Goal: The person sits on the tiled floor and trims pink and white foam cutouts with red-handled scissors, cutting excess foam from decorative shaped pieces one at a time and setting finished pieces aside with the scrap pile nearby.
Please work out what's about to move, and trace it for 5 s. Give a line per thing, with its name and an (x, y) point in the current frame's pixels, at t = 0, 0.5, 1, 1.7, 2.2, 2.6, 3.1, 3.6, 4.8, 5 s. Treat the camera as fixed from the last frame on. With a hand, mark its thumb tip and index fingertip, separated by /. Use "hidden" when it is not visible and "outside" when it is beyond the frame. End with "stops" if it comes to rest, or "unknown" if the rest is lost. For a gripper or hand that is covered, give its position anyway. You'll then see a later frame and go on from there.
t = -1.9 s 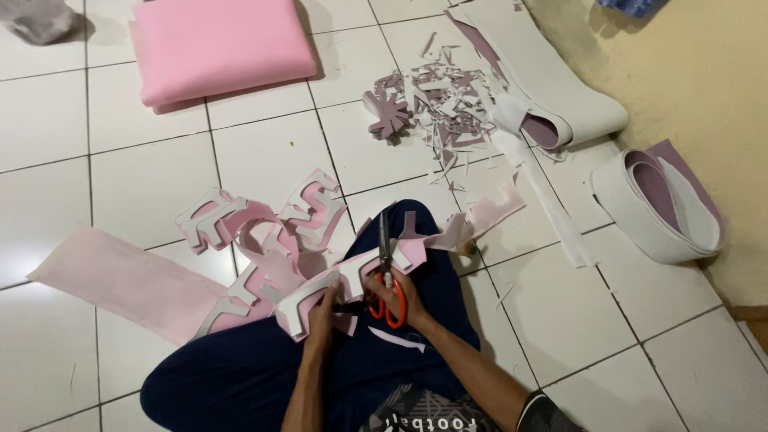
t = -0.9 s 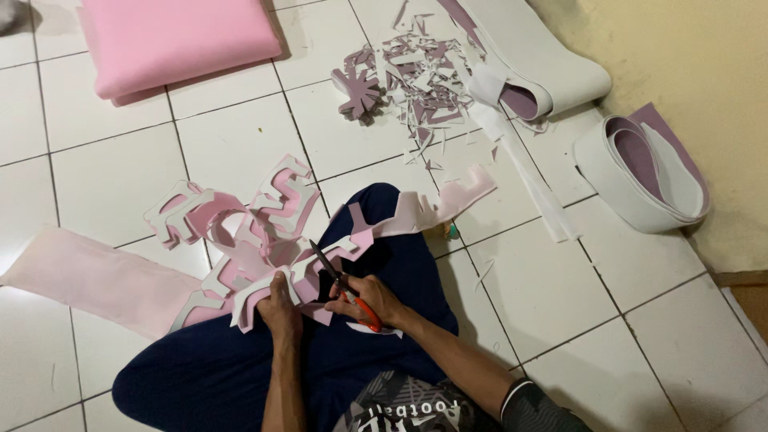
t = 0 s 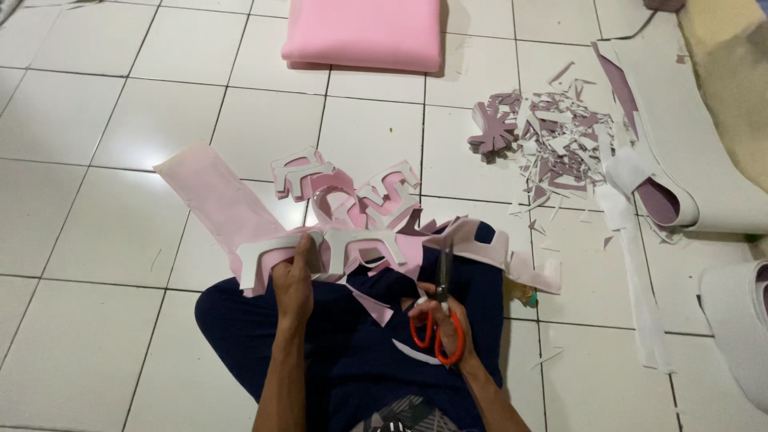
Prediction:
red-handled scissors: (442, 300) (542, 245) (452, 308) (527, 207) (414, 290) (400, 286) (374, 307) (422, 294) (348, 291) (355, 299)
pink foam strip with a row of white shapes: (372, 248) (414, 263) (383, 233) (338, 203) (347, 221) (337, 212) (349, 219) (388, 191) (315, 197) (327, 195)
left hand: (302, 239)/(313, 234) (352, 293)/(362, 289) (306, 229)/(322, 251) (207, 217)/(229, 215) (255, 241)/(267, 252) (262, 231)/(271, 232) (302, 230)/(313, 252) (352, 190)/(361, 183) (260, 203)/(266, 212) (275, 199)/(281, 204)
right hand: (434, 302)/(420, 287) (527, 257)/(523, 218) (441, 301)/(430, 301) (514, 206)/(521, 200) (409, 303)/(412, 288) (388, 300)/(393, 290) (378, 305)/(365, 318) (434, 286)/(406, 299) (345, 291)/(333, 299) (352, 299)/(338, 304)

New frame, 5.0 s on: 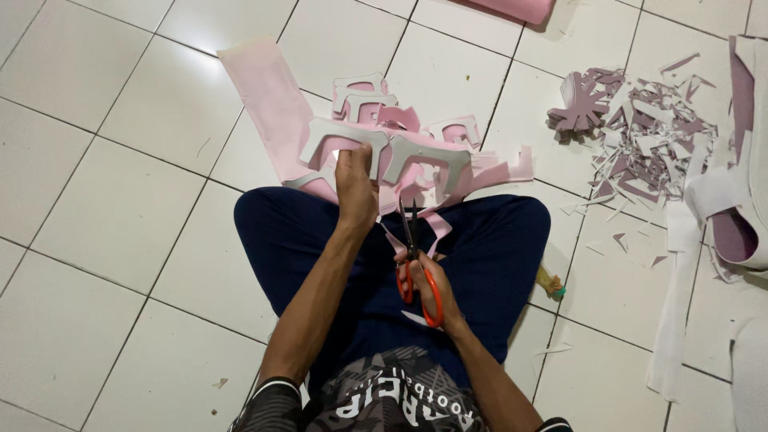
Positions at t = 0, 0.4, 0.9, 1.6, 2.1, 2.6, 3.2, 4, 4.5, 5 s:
red-handled scissors: (414, 259) (413, 242) (411, 246) (416, 240) (430, 238) (421, 241) (426, 243) (428, 249) (432, 252) (434, 263)
pink foam strip with a row of white shapes: (420, 156) (420, 173) (421, 180) (418, 192) (435, 181) stops
pink and white U-shaped foam cutout: hidden hidden hidden hidden (354, 188) (358, 179) (372, 159) (392, 185) (398, 202) (405, 220)
left hand: (362, 144)/(367, 151) (377, 178)/(381, 180) (378, 189)/(380, 184) (388, 203)/(395, 200) (372, 194)/(376, 191) (387, 191)/(386, 186) (391, 202)/(392, 178) (406, 206)/(401, 202) (408, 219)/(405, 203) (394, 195)/(399, 184)
right hand: (414, 259)/(396, 259) (410, 243)/(397, 245) (402, 245)/(396, 249) (412, 243)/(404, 254) (430, 238)/(415, 245) (417, 247)/(405, 252) (429, 257)/(406, 248) (427, 256)/(412, 258) (427, 260)/(412, 268) (421, 260)/(409, 267)

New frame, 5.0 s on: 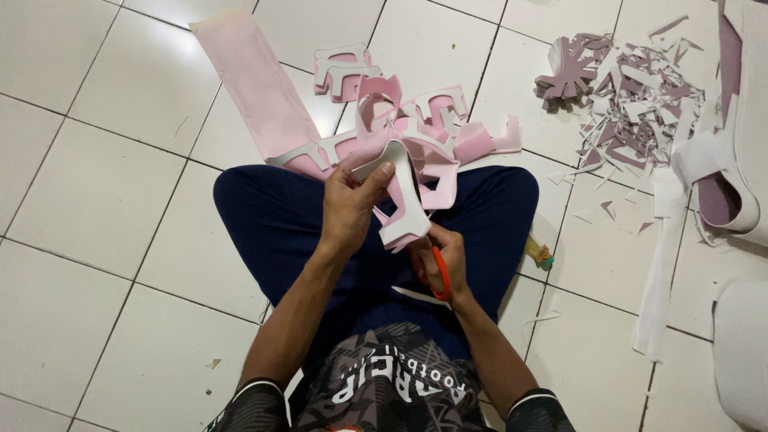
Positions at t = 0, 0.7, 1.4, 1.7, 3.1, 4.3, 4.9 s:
red-handled scissors: (431, 238) (434, 224) (442, 225) (431, 243) (483, 212) (486, 222) (485, 214)
pink foam strip with a row of white shapes: (432, 156) (432, 156) (432, 156) (432, 156) (432, 156) (427, 147) (377, 111)
pink and white U-shaped foam cutout: (398, 194) (382, 181) (370, 211) (371, 211) (387, 206) (445, 56) (445, 56)
left hand: (386, 168)/(390, 156) (376, 173)/(377, 164) (385, 204)/(388, 182) (384, 205)/(378, 197) (392, 196)/(389, 180) (410, 149)/(407, 127) (388, 143)/(411, 100)
right hand: (417, 234)/(405, 243) (436, 235)/(412, 228) (444, 232)/(426, 243) (434, 254)/(407, 243) (490, 210)/(459, 217) (474, 217)/(464, 220) (487, 207)/(463, 213)

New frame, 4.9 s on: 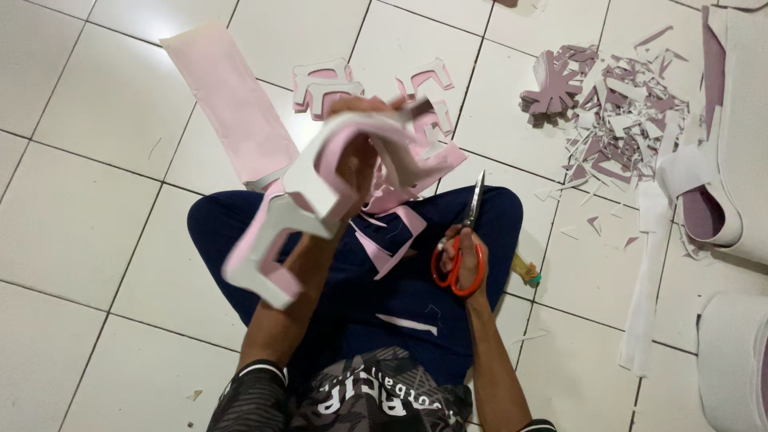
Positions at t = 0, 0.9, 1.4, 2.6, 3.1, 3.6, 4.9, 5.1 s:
red-handled scissors: (467, 234) (568, 274) (507, 294) (430, 270) (433, 259) (436, 255) (448, 240) (445, 242)
pink foam strip with a row of white shapes: (336, 168) (500, 228) (495, 215) (469, 217) (466, 216) (498, 215) stops
pink and white U-shaped foam cutout: hidden hidden hidden hidden hidden (383, 194) (372, 172) (377, 169)
left hand: (361, 179)/(384, 135) (438, 203)/(446, 192) (441, 181)/(436, 185) (411, 201)/(413, 212) (412, 207)/(415, 221) (401, 199)/(408, 203) (402, 179)/(404, 179) (405, 176)/(404, 178)
right hand: (468, 227)/(446, 233) (572, 259)/(559, 254) (492, 289)/(496, 285) (429, 273)/(415, 274) (432, 262)/(417, 269) (431, 256)/(421, 267) (428, 246)/(441, 237) (432, 246)/(435, 242)

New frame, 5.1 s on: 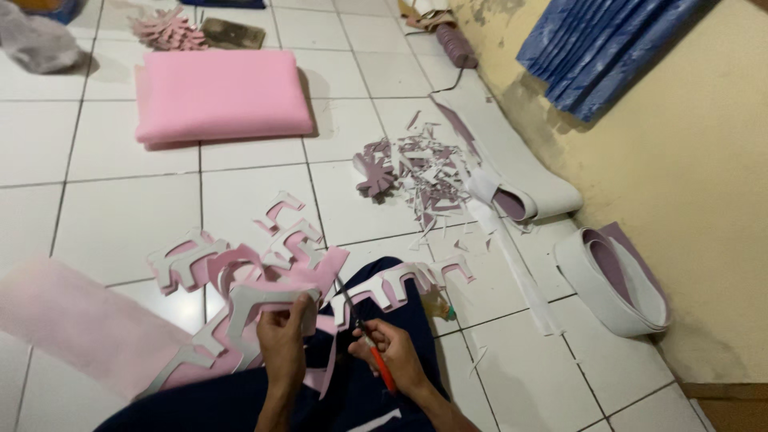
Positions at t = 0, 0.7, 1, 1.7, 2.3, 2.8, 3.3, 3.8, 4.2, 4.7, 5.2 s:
red-handled scissors: (365, 332) (324, 343) (332, 345) (340, 359) (339, 356) (344, 353) (343, 353) (386, 321) (382, 323) (380, 320) (401, 324)
pink and white U-shaped foam cutout: (271, 304) (232, 314) (232, 311) (252, 302) (286, 322) (307, 343) (286, 358) (267, 266) (253, 213) stops
long pink foam sheet with white shapes: (144, 354) (144, 354) (144, 354) (144, 354) (144, 354) (144, 354) (144, 354) (144, 354) (144, 354) (169, 342) (176, 335)
left hand: (300, 297)/(300, 298) (268, 309)/(267, 309) (274, 313)/(270, 307) (291, 333)/(273, 317) (300, 334)/(288, 320) (291, 324)/(286, 306) (285, 341)/(284, 317) (249, 267)/(248, 264) (260, 267)/(257, 262) (234, 343)/(218, 329) (366, 294)/(375, 307)
right hand: (355, 343)/(357, 337) (323, 358)/(314, 363) (330, 354)/(331, 370) (341, 371)/(336, 379) (335, 365)/(333, 378) (340, 361)/(323, 365) (346, 359)/(344, 372) (387, 313)/(377, 335) (381, 318)/(372, 337) (376, 315)/(370, 334) (406, 316)/(388, 329)

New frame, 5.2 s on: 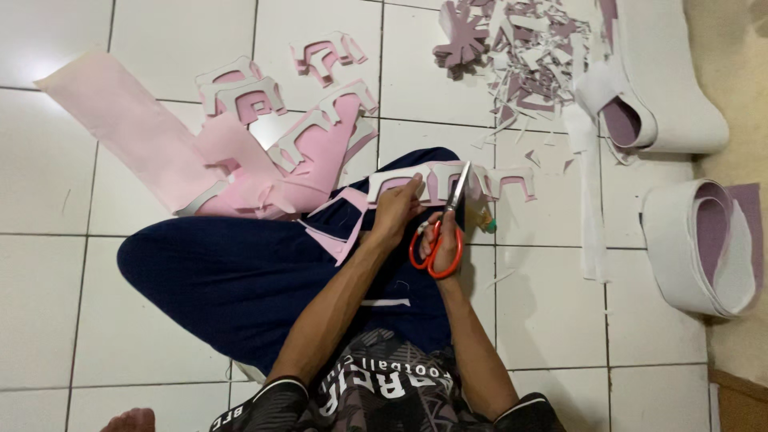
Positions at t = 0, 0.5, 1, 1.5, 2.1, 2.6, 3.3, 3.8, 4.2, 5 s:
red-handled scissors: (446, 220) (407, 258) (405, 239) (403, 230) (398, 233) (404, 241) (402, 241) (408, 243) (406, 237) (425, 229)
pink foam strip with a row of white shapes: (446, 180) (410, 170) (408, 176) (411, 176) (437, 172) stops
pink and white U-shaped foam cutout: hidden hidden hidden hidden (334, 178) (345, 167) (363, 194) (377, 217) (354, 226) (318, 47)
left hand: (419, 179)/(425, 194) (375, 171)/(370, 173) (379, 181)/(370, 190) (377, 188)/(373, 197) (365, 190)/(367, 187) (366, 214)/(367, 161) (374, 205)/(373, 204) (371, 193)/(373, 175) (361, 206)/(366, 183) (313, 76)/(311, 90)
right hand: (454, 214)/(431, 221) (406, 261)/(394, 269) (402, 241)/(393, 255) (400, 229)/(391, 247) (394, 241)/(387, 246) (407, 251)/(387, 249) (401, 245)/(392, 259) (403, 244)/(386, 245) (405, 249)/(392, 249) (427, 227)/(411, 240)

